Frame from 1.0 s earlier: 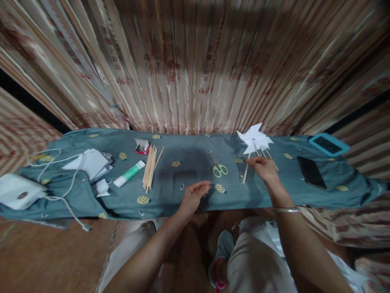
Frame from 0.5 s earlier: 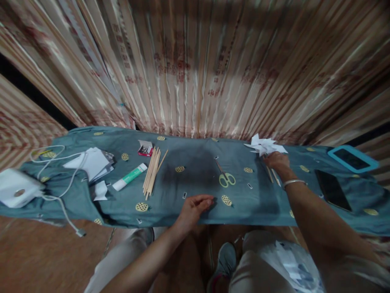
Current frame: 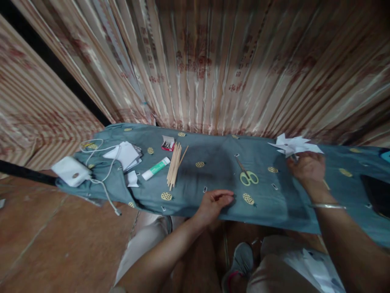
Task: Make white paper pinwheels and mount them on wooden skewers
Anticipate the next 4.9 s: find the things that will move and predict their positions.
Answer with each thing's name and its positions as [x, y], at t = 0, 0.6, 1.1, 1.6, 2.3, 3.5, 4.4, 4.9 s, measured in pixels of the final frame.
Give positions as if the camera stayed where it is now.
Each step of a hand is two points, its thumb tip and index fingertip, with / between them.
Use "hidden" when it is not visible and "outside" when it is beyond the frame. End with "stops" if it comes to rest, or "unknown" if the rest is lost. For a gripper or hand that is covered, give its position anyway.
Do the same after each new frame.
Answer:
white paper square: hidden hidden hidden hidden [124, 153] [210, 177] [215, 188] [210, 188]
left hand: [235, 198]/[233, 196] [168, 174]/[170, 174] [133, 164]/[140, 168] [150, 250]/[151, 248] [131, 156]/[131, 158] [204, 191]/[208, 189] [216, 196]/[219, 196] [208, 188]/[207, 178]
right hand: [283, 158]/[290, 155] [242, 179]/[252, 171] [242, 179]/[251, 171] [243, 178]/[250, 170] [243, 178]/[250, 171] [244, 178]/[251, 170] [224, 200]/[222, 200] [218, 186]/[215, 189]

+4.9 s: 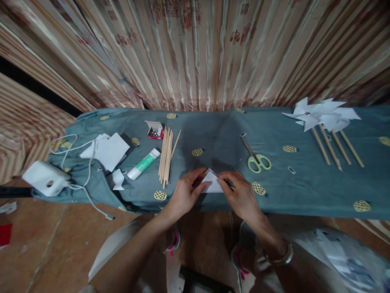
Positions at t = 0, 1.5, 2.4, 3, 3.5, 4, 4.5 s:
left hand: [208, 183]/[207, 170] [207, 188]/[209, 175] [206, 187]/[211, 179] [213, 199]/[218, 183] [217, 207]/[217, 184] [217, 209]/[217, 184] [199, 209]/[206, 195]
right hand: [221, 180]/[218, 182] [223, 179]/[220, 179] [217, 176]/[217, 177] [217, 175]/[217, 177] [217, 175]/[217, 177] [220, 184]/[227, 166] [241, 183]/[240, 171]

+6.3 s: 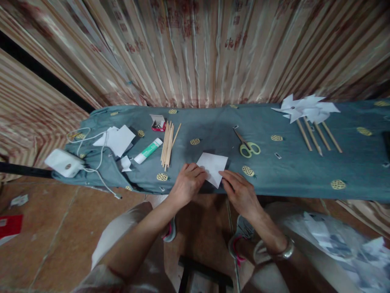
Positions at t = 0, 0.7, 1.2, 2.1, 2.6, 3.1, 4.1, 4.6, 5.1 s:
left hand: [207, 178]/[208, 176] [201, 177]/[203, 176] [197, 173]/[197, 163] [211, 197]/[213, 176] [211, 198]/[213, 176] [209, 197]/[212, 176] [196, 181]/[198, 178] [209, 166]/[206, 154] [218, 167]/[214, 172]
right hand: [225, 180]/[217, 173] [216, 174]/[216, 177] [218, 170]/[219, 175] [216, 168]/[219, 174] [215, 174]/[219, 167] [219, 173]/[224, 165] [216, 176]/[220, 168] [220, 175]/[220, 175] [232, 169]/[229, 167]

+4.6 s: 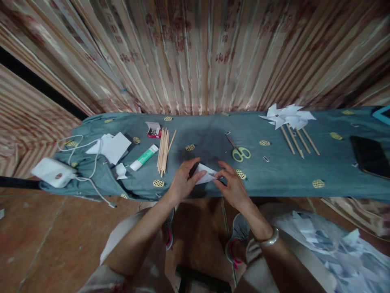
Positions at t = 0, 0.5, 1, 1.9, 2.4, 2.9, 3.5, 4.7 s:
white paper square: [205, 173] [212, 169] [213, 173] [207, 162] [215, 171] [215, 158] [207, 153] [208, 149]
green-handled scissors: [237, 150] [237, 150] [237, 150] [237, 154] [237, 154] [237, 154] [236, 154] [231, 175]
left hand: [204, 172]/[201, 160] [213, 172]/[209, 176] [212, 173]/[209, 174] [207, 166]/[204, 170] [213, 172]/[209, 179] [214, 164]/[215, 163] [217, 156]/[214, 155] [218, 152]/[216, 150]
right hand: [215, 180]/[214, 180] [226, 174]/[223, 171] [238, 165]/[233, 164] [240, 159]/[241, 154] [228, 179]/[228, 153] [225, 162]/[228, 158] [239, 159]/[240, 152] [229, 180]/[218, 178]

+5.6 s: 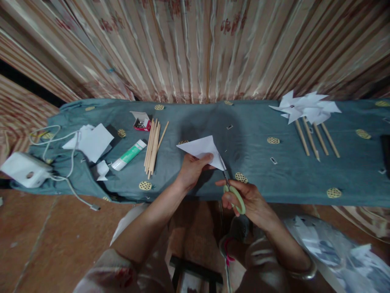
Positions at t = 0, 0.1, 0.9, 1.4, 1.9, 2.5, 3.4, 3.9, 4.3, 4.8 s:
white paper square: [204, 150] [204, 150] [232, 154] [240, 153] [245, 155] [247, 157] [245, 160] [225, 156] [208, 156] [209, 169]
green-handled scissors: [230, 187] [231, 188] [253, 188] [260, 187] [264, 188] [268, 188] [251, 162] [244, 151] [236, 152] [236, 152]
left hand: [216, 155]/[214, 153] [217, 156]/[214, 153] [246, 162]/[242, 160] [254, 162]/[249, 160] [260, 163]/[253, 161] [265, 167]/[258, 165] [260, 171]/[255, 162] [238, 167]/[237, 154] [220, 166]/[220, 156] [221, 180]/[220, 170]
right hand: [221, 193]/[214, 186] [221, 194]/[215, 186] [245, 190]/[234, 184] [251, 189]/[242, 185] [257, 189]/[247, 185] [259, 188]/[251, 189] unknown

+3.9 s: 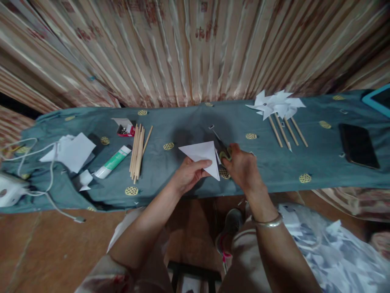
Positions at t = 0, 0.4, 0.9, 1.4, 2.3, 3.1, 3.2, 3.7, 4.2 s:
white paper square: [204, 155] [188, 156] [189, 168] [184, 171] [197, 170] [191, 168] [190, 164] [173, 159] [156, 151]
green-handled scissors: [224, 149] [217, 150] [217, 150] [217, 150] [217, 150] [217, 150] [217, 150] [216, 151] [211, 163]
left hand: [214, 164]/[215, 152] [198, 164]/[200, 155] [199, 177]/[201, 168] [195, 181]/[196, 174] [191, 179]/[176, 146] [183, 176]/[177, 154] [182, 170]/[177, 153] [173, 162]/[174, 153] [159, 156]/[156, 144]
right hand: [224, 157]/[227, 149] [211, 154]/[207, 152] [216, 161]/[215, 160] [312, 200]/[325, 210] [203, 163]/[202, 163] [207, 163]/[210, 157] [204, 161]/[209, 156] [219, 158]/[219, 150] [213, 170]/[215, 160]

